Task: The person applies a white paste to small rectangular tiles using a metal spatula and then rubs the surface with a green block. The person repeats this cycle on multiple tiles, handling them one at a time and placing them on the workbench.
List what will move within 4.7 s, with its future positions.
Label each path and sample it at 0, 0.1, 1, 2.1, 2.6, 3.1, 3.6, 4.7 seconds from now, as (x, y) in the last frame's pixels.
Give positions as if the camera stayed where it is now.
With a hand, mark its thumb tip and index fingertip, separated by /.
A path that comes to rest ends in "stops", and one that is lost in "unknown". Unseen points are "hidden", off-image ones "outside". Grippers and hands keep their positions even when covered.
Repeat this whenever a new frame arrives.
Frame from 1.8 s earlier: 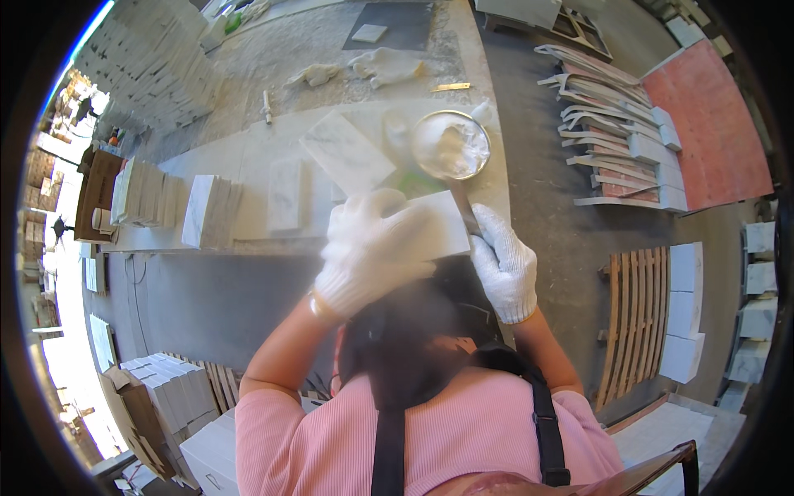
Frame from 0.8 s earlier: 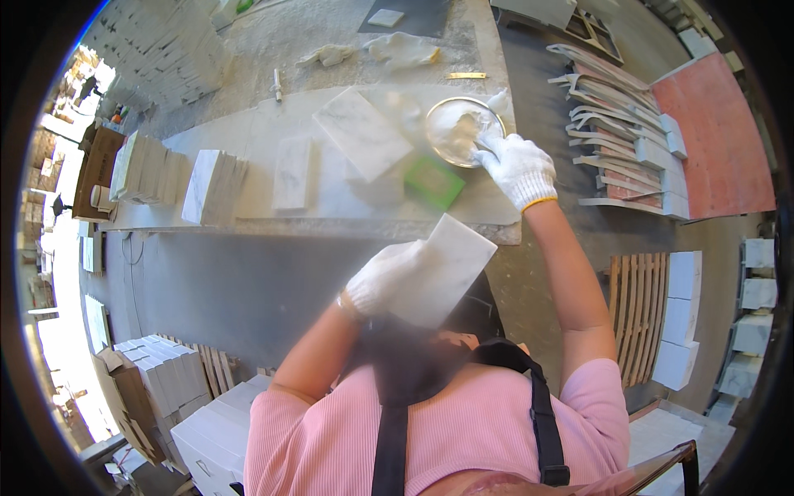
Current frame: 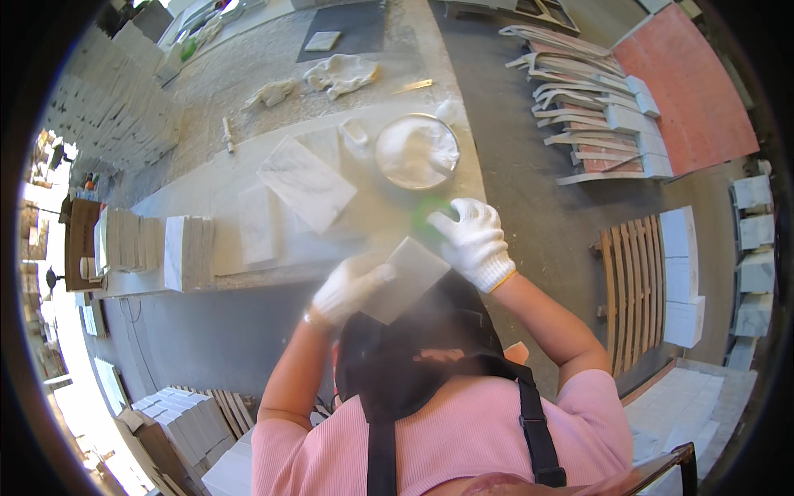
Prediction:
small white marble tile: (404, 280) (416, 267) (469, 229) (470, 229) (470, 229) (468, 230) (469, 227) (471, 234)
green sanding block: (433, 217) (466, 219) (516, 204) (511, 192) (520, 202) (509, 208) (513, 198) (534, 223)
left hand: (397, 271)/(396, 262) (414, 255)/(412, 245) (473, 260)/(475, 216) (475, 259)/(476, 216) (475, 258)/(476, 215) (474, 260)/(476, 216) (473, 257)/(476, 215) (458, 244)/(464, 210)
right hand: (448, 235)/(431, 219) (475, 241)/(466, 214) (518, 225)/(512, 198) (503, 212)/(514, 187) (515, 219)/(518, 195) (500, 227)/(515, 200) (507, 220)/(512, 194) (525, 234)/(514, 210)

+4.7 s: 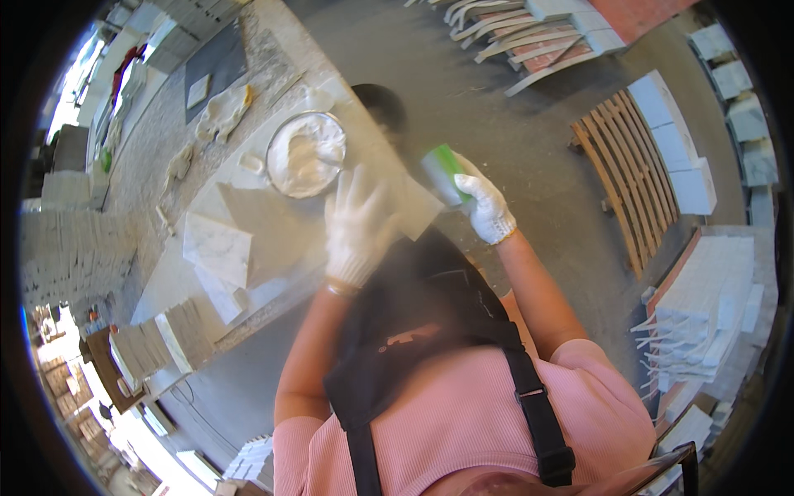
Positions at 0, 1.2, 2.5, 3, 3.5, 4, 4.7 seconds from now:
small white marble tile: (403, 205) (409, 207) (407, 207) (409, 204) (404, 203) (412, 203) (394, 225)
green sanding block: (445, 175) (443, 182) (440, 184) (435, 176) (449, 175) (457, 175) (454, 162)
left hand: (393, 220)/(383, 184) (403, 225)/(387, 174) (410, 228)/(388, 175) (409, 227)/(387, 174) (413, 224)/(391, 177) (413, 225)/(422, 181) (392, 250)/(377, 211)
right hand: (459, 180)/(443, 156) (448, 205)/(443, 165) (443, 206)/(441, 165) (441, 191)/(433, 158) (458, 177)/(446, 154) (476, 170)/(446, 167) (458, 171)/(451, 144)

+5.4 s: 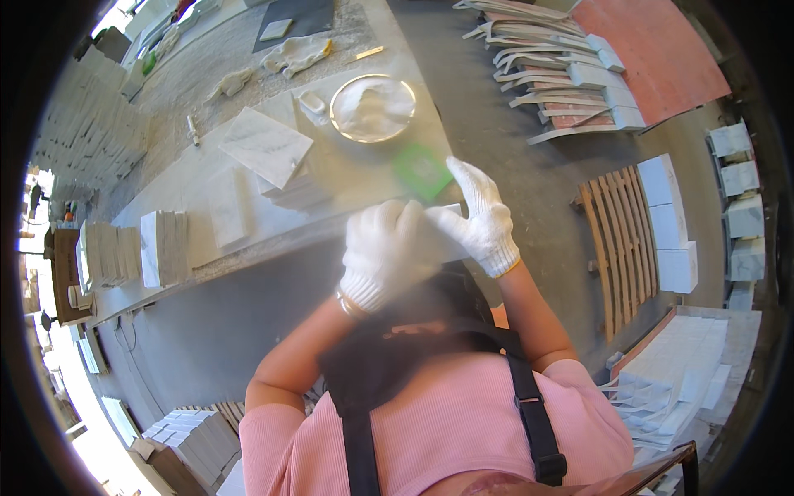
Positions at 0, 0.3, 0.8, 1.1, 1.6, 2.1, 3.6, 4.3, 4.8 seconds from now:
small white marble tile: (428, 236) (433, 238) (435, 242) (434, 250) (436, 244) (442, 253) (429, 218) (426, 214) (419, 216)
left hand: (428, 261)/(417, 205) (435, 267)/(424, 209) (442, 275)/(420, 212) (447, 296)/(427, 220) (442, 288)/(422, 217) (437, 251)/(432, 236) (407, 213)/(416, 207) (402, 210)/(411, 206) (402, 237)/(411, 234)
right hand: (437, 216)/(450, 168) (491, 184)/(490, 160) (476, 266)/(459, 229) (493, 265)/(478, 211) (462, 216)/(459, 182) (475, 207)/(454, 202) (476, 221)/(469, 197) (471, 241)/(459, 222) (456, 238)/(448, 227)

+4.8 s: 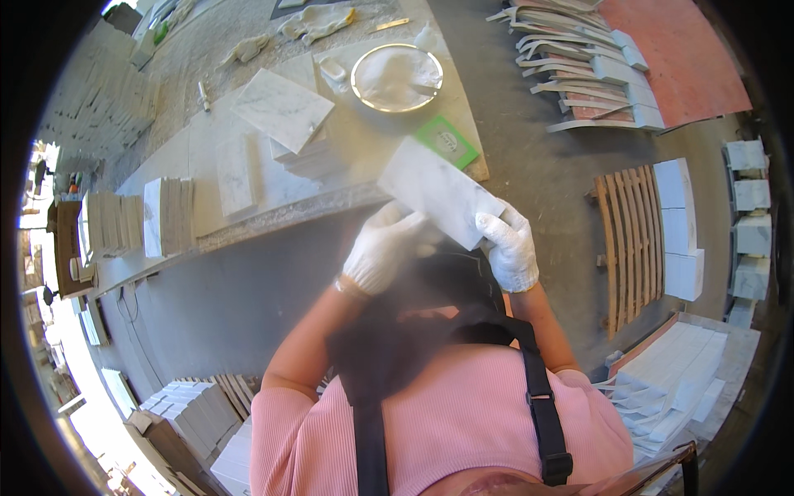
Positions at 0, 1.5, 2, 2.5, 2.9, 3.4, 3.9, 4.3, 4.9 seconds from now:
small white marble tile: (440, 192) (425, 220) (423, 222) (411, 188) (411, 172) (416, 154) (418, 155) (418, 155) (416, 146)
left hand: (422, 213)/(430, 211) (419, 215)/(427, 202) (416, 211)/(426, 200) (398, 174)/(404, 169) (400, 159)/(402, 154) (405, 140)/(408, 140) (406, 143)/(405, 139) (405, 143)/(404, 139) (405, 134)/(403, 132)
right hand: (477, 218)/(470, 206) (457, 200)/(446, 186) (452, 194)/(443, 180) (457, 105)/(461, 83) (429, 106)/(427, 89) (448, 82)/(439, 75) (453, 82)/(442, 77) (455, 89)/(443, 79) (446, 84)/(436, 77)

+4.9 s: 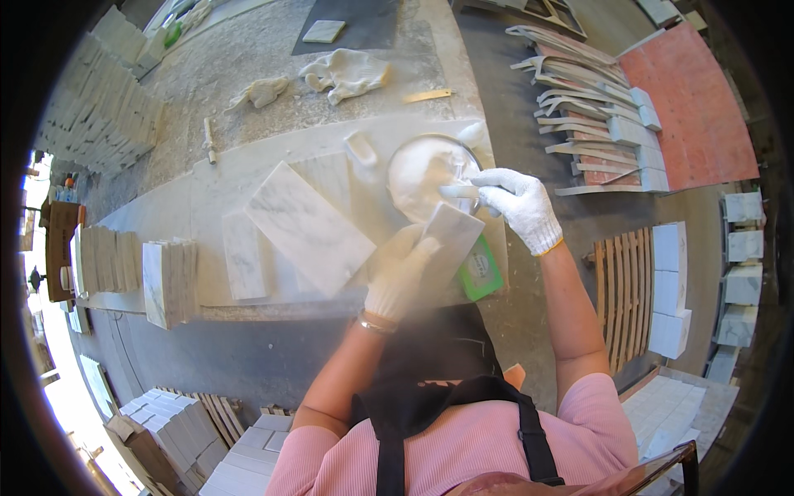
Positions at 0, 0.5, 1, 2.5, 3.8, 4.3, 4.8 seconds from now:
flat metal spatula: (462, 191) (469, 191) (470, 190) (480, 187) stops
small white glue bottle: (470, 134) (470, 134) (470, 134) (474, 132) (500, 221) (500, 219) (504, 214)
left hand: (434, 243)/(430, 231) (431, 241)/(429, 230) (432, 244)/(427, 231) (434, 240)/(432, 231) (443, 253)/(444, 241) stops
right hand: (485, 192)/(475, 178) (499, 192)/(486, 178) (503, 196)/(494, 179) (468, 141)/(469, 121) (497, 233)/(493, 215) (495, 233)/(492, 214) (501, 227)/(495, 206)

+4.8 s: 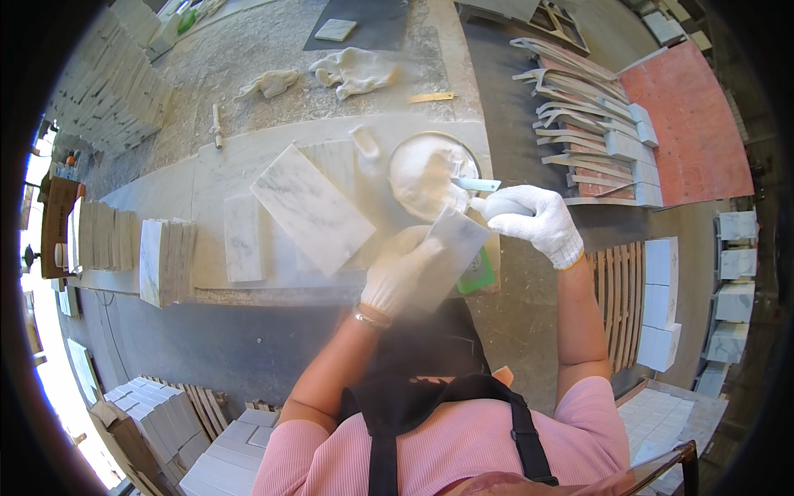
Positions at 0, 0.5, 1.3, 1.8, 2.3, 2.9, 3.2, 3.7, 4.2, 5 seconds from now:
small white marble tile: (445, 258) (441, 257) (439, 253) (437, 251) (437, 250) (444, 252) (445, 252) (433, 277) (415, 309) (479, 274)
flat metal spatula: (476, 185) (476, 185) (471, 185) (464, 186) (467, 192) (476, 181) (475, 183) (499, 242) (466, 253) (534, 277)
small white glue bottle: (499, 208) (499, 124) (472, 131) stops
left hand: (438, 247)/(438, 236) (430, 239)/(433, 234) (428, 238)/(430, 232) (429, 239)/(428, 229) (426, 235)/(427, 229) (424, 225)/(443, 228) (426, 229)/(437, 222) (426, 263)/(421, 248) (408, 294)/(407, 282) (491, 256)/(491, 250)
right hand: (495, 222)/(490, 202) (494, 134)/(497, 121) (477, 188)/(477, 174) (476, 184)/(470, 174) (490, 196)/(482, 181) (497, 192)/(495, 174) (493, 193)/(492, 173) (517, 247)/(511, 244) (481, 260)/(473, 257) (538, 290)/(538, 277)

